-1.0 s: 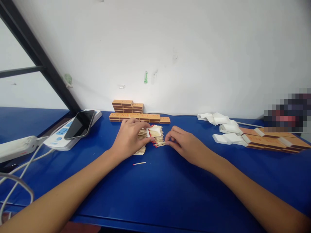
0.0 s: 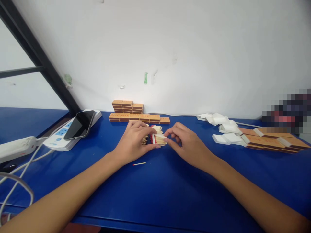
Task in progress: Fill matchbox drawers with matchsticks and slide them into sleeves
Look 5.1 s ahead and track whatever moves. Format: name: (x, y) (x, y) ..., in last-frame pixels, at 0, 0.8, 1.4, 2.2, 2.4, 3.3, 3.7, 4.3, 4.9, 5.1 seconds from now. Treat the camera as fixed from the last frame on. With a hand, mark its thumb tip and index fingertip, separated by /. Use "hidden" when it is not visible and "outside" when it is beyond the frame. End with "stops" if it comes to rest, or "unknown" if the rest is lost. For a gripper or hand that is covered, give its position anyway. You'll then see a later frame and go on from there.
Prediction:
white matchbox drawer: (159, 138) (155, 133) (154, 133) (155, 134) (155, 134) (155, 134) (161, 140) (155, 134) (161, 140) (159, 139)
red-tipped matchstick: hidden (159, 145) (161, 143) (166, 154) (166, 154) (165, 153) (162, 138) hidden hidden hidden
red-tipped matchstick: hidden hidden (163, 150) (163, 150) (163, 150) (163, 149) (163, 149) (162, 149) (162, 137) (161, 135)
left hand: (158, 147)/(157, 133) (153, 140)/(152, 129) (153, 140)/(151, 130) (154, 141)/(152, 130) (154, 141)/(152, 130) (154, 141)/(152, 130) (159, 149)/(158, 135) (155, 141)/(152, 130) (159, 149)/(158, 135) (157, 147)/(157, 134)
right hand: (168, 137)/(166, 138) (167, 144)/(166, 147) (170, 143)/(171, 146) (170, 145)/(165, 147) (168, 145)/(168, 148) (169, 149)/(171, 154) (167, 138)/(167, 139) (166, 148)/(168, 149) (169, 137)/(168, 139) (168, 136)/(168, 137)

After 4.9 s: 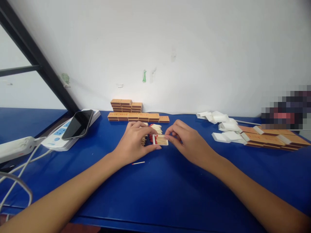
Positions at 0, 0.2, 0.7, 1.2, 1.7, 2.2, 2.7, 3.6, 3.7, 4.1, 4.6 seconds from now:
white matchbox drawer: (160, 139) (158, 137) (154, 131) (154, 131) (153, 132) (153, 132) (159, 138) (154, 132) (154, 132) (154, 133) (160, 139)
red-tipped matchstick: hidden hidden (157, 143) (157, 144) (158, 146) (160, 148) (160, 137) hidden hidden hidden hidden
red-tipped matchstick: hidden hidden hidden hidden (158, 143) (159, 144) (159, 145) (160, 147) (161, 148) (161, 140) (160, 136)
left hand: (158, 148)/(157, 134) (156, 146)/(155, 133) (152, 138)/(150, 128) (152, 138)/(150, 127) (152, 139)/(150, 128) (151, 139)/(149, 128) (158, 147)/(156, 133) (152, 138)/(150, 128) (152, 139)/(150, 129) (153, 140)/(150, 129) (159, 148)/(157, 135)
right hand: (168, 136)/(167, 138) (167, 135)/(167, 136) (164, 143)/(161, 144) (164, 144)/(160, 144) (164, 145)/(163, 147) (167, 144)/(167, 148) (167, 136)/(166, 139) (166, 144)/(164, 146) (166, 145)/(165, 147) (168, 139)/(168, 142) (166, 136)/(165, 137)

